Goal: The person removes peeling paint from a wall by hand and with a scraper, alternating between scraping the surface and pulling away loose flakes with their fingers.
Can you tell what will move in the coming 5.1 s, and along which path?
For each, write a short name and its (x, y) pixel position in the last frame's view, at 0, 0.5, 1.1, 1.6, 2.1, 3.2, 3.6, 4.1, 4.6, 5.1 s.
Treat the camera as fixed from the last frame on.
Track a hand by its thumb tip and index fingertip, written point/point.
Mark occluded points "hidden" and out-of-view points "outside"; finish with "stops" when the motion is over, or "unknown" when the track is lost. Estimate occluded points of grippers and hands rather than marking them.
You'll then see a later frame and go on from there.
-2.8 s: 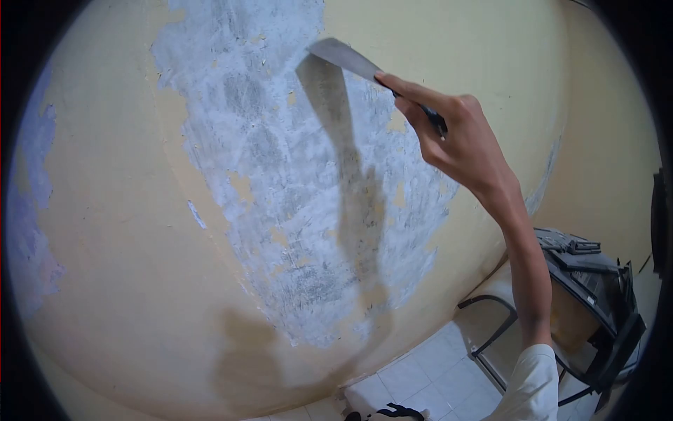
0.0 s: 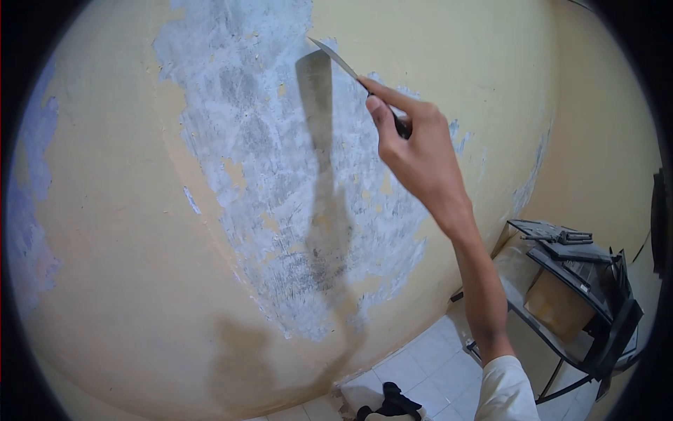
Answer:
metal paint scraper with black handle: (356, 78) (354, 71) (336, 94) (458, 196) (476, 214) (354, 68) (342, 81) (346, 71) (352, 65) (268, 302)
left hand: outside outside outside/(336, 420) (365, 76)/(333, 29) (371, 177)/(363, 134) (323, 394)/(320, 389) (324, 371)/(328, 364) (328, 384)/(333, 375) (347, 378)/(350, 368) (285, 338)/(304, 328)
right hand: (374, 103)/(366, 85) (362, 101)/(356, 80) (356, 125)/(352, 99) (456, 224)/(458, 200) (476, 234)/(475, 215) (365, 109)/(360, 83) (350, 120)/(349, 93) (356, 110)/(356, 87) (355, 107)/(354, 84) (296, 327)/(299, 292)

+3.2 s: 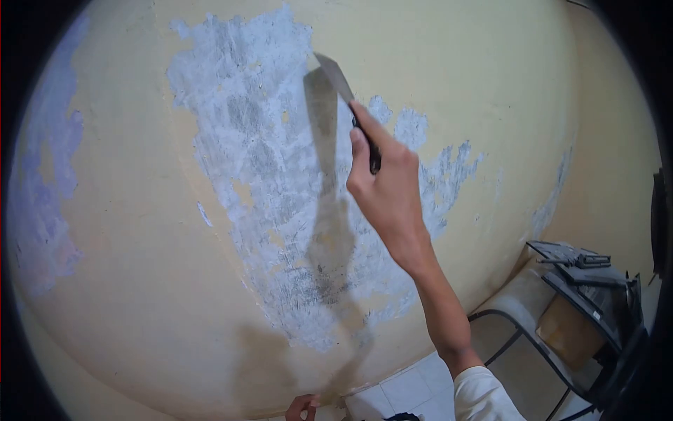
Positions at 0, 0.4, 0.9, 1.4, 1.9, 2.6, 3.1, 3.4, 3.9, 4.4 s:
metal paint scraper with black handle: (347, 97) (337, 109) (339, 99) (344, 94) (266, 311) hidden hidden hidden (335, 385) (333, 391)
left hand: (317, 402)/(315, 397) (319, 381)/(323, 374) (322, 393)/(328, 385) (340, 389)/(344, 381) (278, 345)/(300, 338) unknown
right hand: (357, 138)/(355, 110) (343, 148)/(345, 120) (347, 139)/(351, 115) (345, 136)/(348, 112) (289, 336)/(296, 304) unknown

